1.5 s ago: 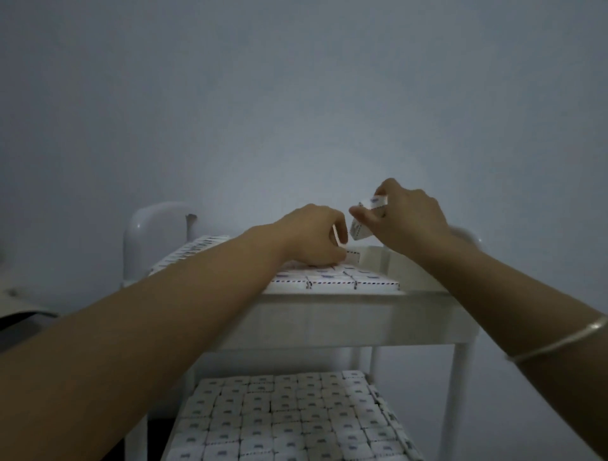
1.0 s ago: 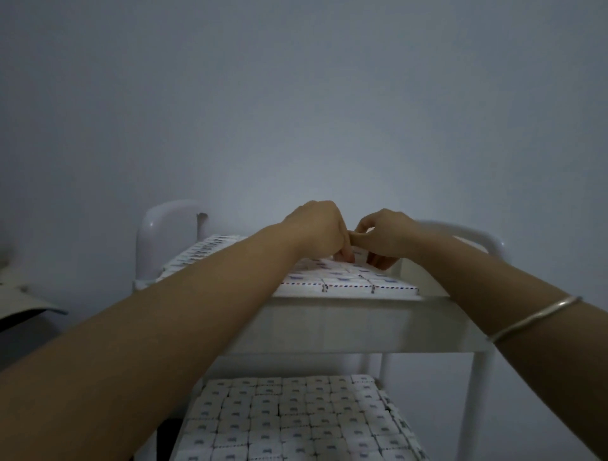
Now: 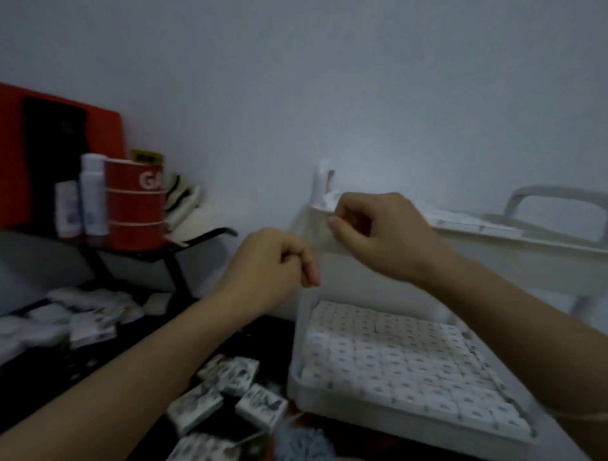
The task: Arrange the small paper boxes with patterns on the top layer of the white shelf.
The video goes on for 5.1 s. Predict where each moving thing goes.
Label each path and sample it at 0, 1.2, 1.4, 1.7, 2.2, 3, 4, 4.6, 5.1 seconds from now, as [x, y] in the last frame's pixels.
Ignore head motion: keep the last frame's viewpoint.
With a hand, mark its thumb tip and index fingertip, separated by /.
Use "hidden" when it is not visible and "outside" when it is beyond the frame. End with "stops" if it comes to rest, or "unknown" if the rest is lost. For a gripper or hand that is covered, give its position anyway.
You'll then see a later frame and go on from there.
small white box with striped edges: hidden [69, 294] [73, 296] [102, 308] [136, 340] [129, 337] [359, 173] [456, 165] [460, 205]
small white box with striped edges: hidden hidden hidden hidden hidden [217, 359] [435, 207] [502, 170] [479, 183]
small white box with striped edges: hidden hidden hidden [115, 324] [163, 361] stops
small white box with striped edges: hidden [91, 293] [93, 296] [110, 314] [144, 352] stops
small box with brown cartoon print: hidden [119, 325] [120, 330] [123, 362] [137, 409] stops
left hand: [290, 262]/[320, 283] [87, 295]/[84, 284] [92, 301]/[89, 288] [113, 315]/[113, 299] [121, 332]/[136, 319] [127, 344]/[127, 317] [373, 164]/[370, 153] [480, 160]/[460, 168] [464, 205]/[463, 188]
right hand: [329, 216]/[341, 228] [92, 295]/[116, 283] [92, 306]/[109, 290] [108, 333]/[131, 311] [183, 337]/[186, 333] [208, 373]/[212, 333] [412, 189]/[414, 161] [495, 157]/[512, 169] [462, 161]/[492, 170]

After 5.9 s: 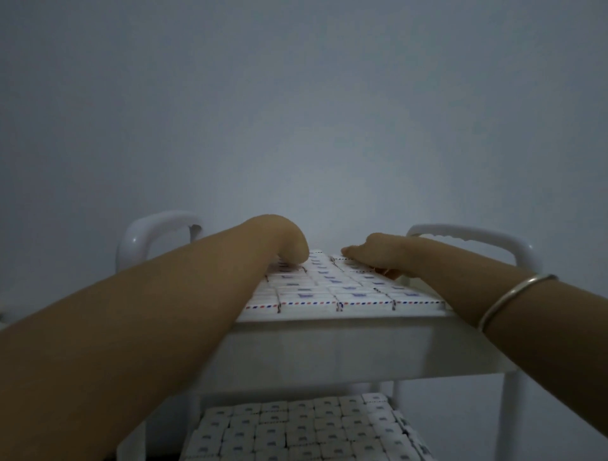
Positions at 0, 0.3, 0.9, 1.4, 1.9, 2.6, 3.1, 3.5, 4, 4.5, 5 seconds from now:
small white box with striped edges: hidden hidden hidden hidden outside outside [263, 291] [343, 216] [350, 249] hidden hidden
small white box with striped edges: hidden hidden hidden hidden outside outside [358, 388] [403, 222] [380, 215] [354, 247] hidden
left hand: [294, 245]/[286, 244] [292, 247]/[283, 245] [259, 239]/[275, 264] outside outside outside [267, 260]/[307, 210] [342, 205]/[361, 186] [350, 248]/[359, 233] [342, 246]/[343, 248] [319, 220]/[323, 231]
right hand: [344, 249]/[362, 266] [337, 253]/[360, 267] [287, 210]/[295, 234] outside outside outside [366, 349]/[354, 356] [411, 195]/[428, 188] [374, 199]/[380, 190] [340, 246]/[337, 238] [365, 236]/[336, 228]

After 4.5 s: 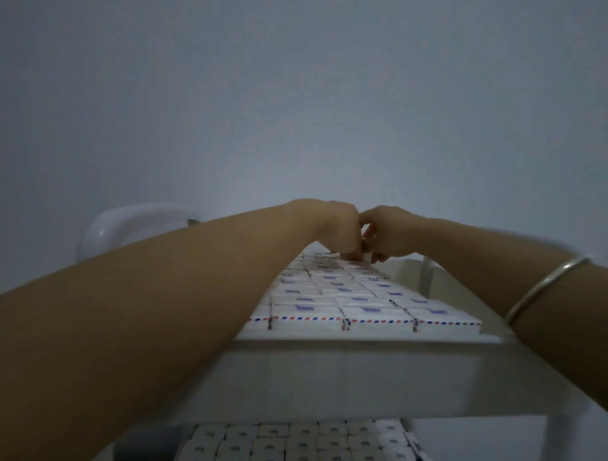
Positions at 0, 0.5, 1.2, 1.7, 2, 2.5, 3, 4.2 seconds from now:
small white box with striped edges: hidden hidden hidden outside outside outside outside [340, 217]
small white box with striped edges: outside outside outside outside outside outside outside [368, 225]
left hand: [353, 247]/[354, 249] [328, 218]/[332, 230] outside outside outside outside outside [346, 208]/[344, 191]
right hand: [352, 247]/[349, 238] [380, 237]/[348, 227] outside outside outside outside outside [368, 208]/[371, 222]

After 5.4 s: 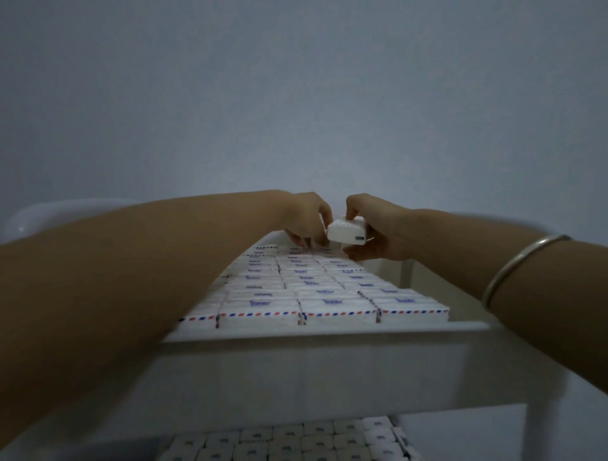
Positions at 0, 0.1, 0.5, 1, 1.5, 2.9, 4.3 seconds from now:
small white box with striped edges: [347, 231] [347, 230] [342, 227] [442, 250] [482, 305] hidden hidden
left hand: [325, 241]/[331, 229] [328, 246]/[330, 234] [316, 225]/[331, 234] [348, 219]/[373, 237] [386, 276]/[432, 284] unknown
right hand: [344, 220]/[345, 232] [345, 220]/[344, 230] [342, 215]/[341, 220] [395, 218]/[419, 223] [437, 302]/[447, 306] unknown

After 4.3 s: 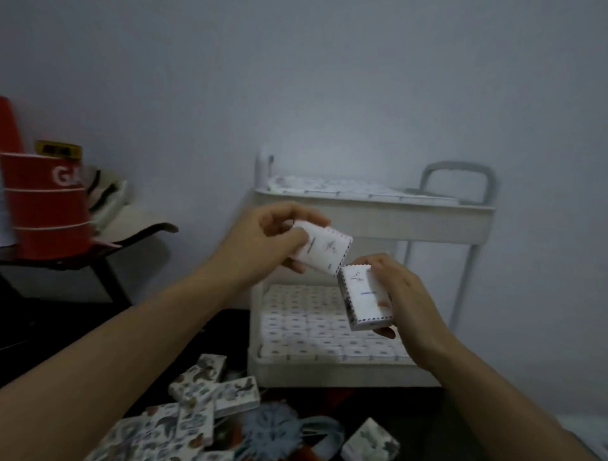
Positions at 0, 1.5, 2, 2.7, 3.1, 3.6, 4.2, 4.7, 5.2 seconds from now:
small white box with striped edges: [319, 247] [439, 200] hidden hidden hidden hidden hidden hidden hidden
small white box with striped edges: [366, 297] [439, 168] [421, 195] hidden hidden hidden hidden hidden hidden
small white box with striped edges: hidden hidden hidden hidden hidden outside [6, 387] [243, 265] [400, 154]
small white box with striped edges: [57, 381] [57, 381] [57, 381] [57, 381] [57, 381] [84, 374] [96, 352] [308, 271] [464, 164]
left hand: [299, 237]/[325, 228] [430, 182]/[433, 196] [405, 144]/[415, 167] [283, 213]/[299, 227] outside outside [7, 397]/[22, 351] [243, 276]/[241, 255] [413, 150]/[408, 134]
right hand: [369, 264]/[349, 274] [427, 148]/[436, 165] [412, 183]/[415, 204] [331, 170]/[324, 184] [91, 381]/[72, 377] [77, 369]/[114, 347] [95, 361]/[99, 329] [308, 282]/[310, 264] [454, 163]/[455, 147]

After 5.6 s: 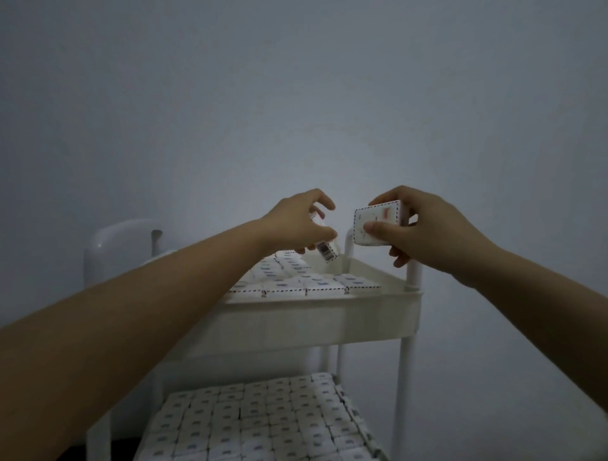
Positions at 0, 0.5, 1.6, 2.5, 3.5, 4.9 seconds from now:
small white box with striped edges: [323, 239] [334, 237] [331, 261] hidden hidden hidden
small white box with striped edges: [378, 223] [378, 221] [355, 220] [333, 272] hidden hidden
left hand: [336, 231]/[334, 209] [331, 241]/[325, 235] [334, 265]/[339, 249] [294, 232]/[317, 239] unknown
right hand: [365, 221]/[371, 202] [366, 238]/[368, 206] [350, 191]/[360, 212] [324, 236]/[317, 262] unknown

